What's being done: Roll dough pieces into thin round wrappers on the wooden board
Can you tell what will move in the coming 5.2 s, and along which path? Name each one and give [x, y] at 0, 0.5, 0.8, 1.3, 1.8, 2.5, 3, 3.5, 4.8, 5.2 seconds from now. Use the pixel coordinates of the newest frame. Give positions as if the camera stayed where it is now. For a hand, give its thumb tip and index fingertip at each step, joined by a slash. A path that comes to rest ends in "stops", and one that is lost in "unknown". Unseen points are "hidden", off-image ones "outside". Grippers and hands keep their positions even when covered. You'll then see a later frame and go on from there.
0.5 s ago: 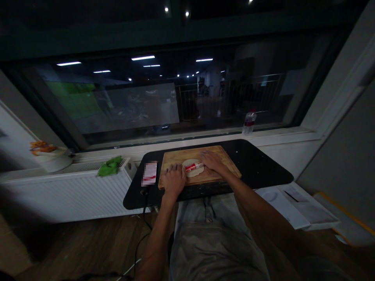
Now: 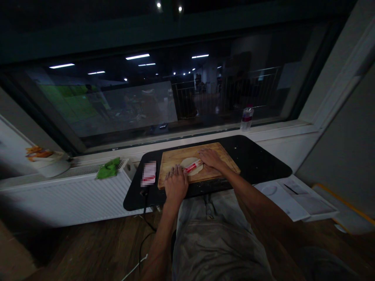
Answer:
left hand: [184, 171]/[180, 166] [189, 177]/[185, 169] [193, 180]/[189, 170] [198, 184]/[193, 172] [194, 179]/[190, 170] [180, 163]/[177, 162] [176, 160]/[174, 160] [177, 161]/[176, 162] stops

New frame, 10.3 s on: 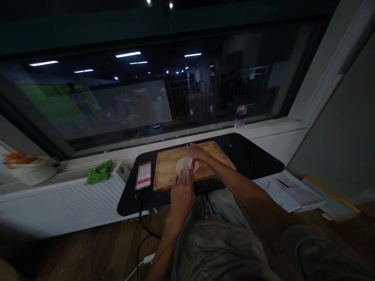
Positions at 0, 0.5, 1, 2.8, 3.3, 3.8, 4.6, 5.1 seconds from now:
left hand: [189, 183]/[190, 169] [195, 183]/[191, 170] [200, 187]/[194, 171] [219, 179]/[222, 165] [218, 171]/[221, 163] [217, 166]/[213, 156] [191, 159]/[190, 157] [180, 156]/[181, 154]

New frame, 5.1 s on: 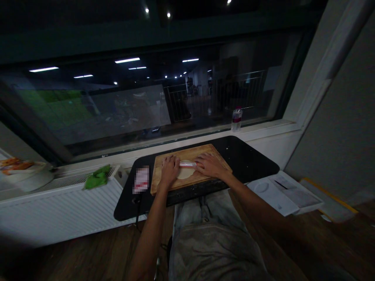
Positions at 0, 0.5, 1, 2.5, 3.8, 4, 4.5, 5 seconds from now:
wooden rolling pin with red and white label: [187, 164] [189, 151] [189, 153] [187, 166] [188, 170] [187, 168] [187, 166] [187, 162]
left hand: [177, 159]/[179, 157] [179, 161]/[174, 155] [185, 165]/[179, 160] [171, 161]/[171, 164] [174, 165]/[173, 164] [174, 165]/[173, 163] [174, 162]/[173, 162] [173, 161]/[172, 163]
right hand: [194, 166]/[193, 162] [198, 158]/[198, 156] [198, 159]/[198, 156] [199, 161]/[196, 160] [201, 163]/[200, 160] [200, 160]/[200, 158] [199, 155]/[200, 157] [196, 152]/[198, 153]

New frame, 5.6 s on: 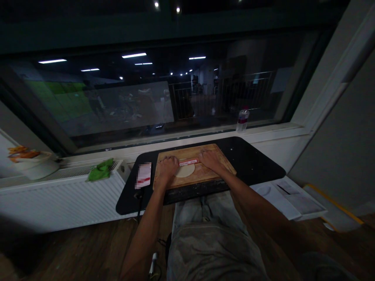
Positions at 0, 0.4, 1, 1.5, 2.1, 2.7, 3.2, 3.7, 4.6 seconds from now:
wooden rolling pin with red and white label: [189, 162] [188, 164] [190, 171] [190, 170] [190, 165] [190, 163] [190, 165] [191, 170] [190, 166]
right hand: [200, 153]/[201, 154] [203, 158]/[204, 160] [204, 176]/[201, 167] [201, 174]/[199, 165] [201, 158]/[202, 161] [202, 156]/[202, 157] [203, 160]/[203, 162] [201, 179]/[199, 167] [199, 164]/[200, 165]

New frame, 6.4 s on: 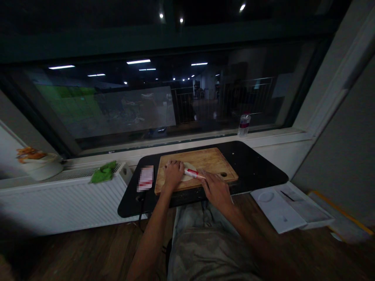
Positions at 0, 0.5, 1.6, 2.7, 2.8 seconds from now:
right hand: [203, 178]/[200, 170] [203, 175]/[200, 169] [205, 162]/[203, 162] [203, 178]/[200, 170] [203, 177]/[200, 169]

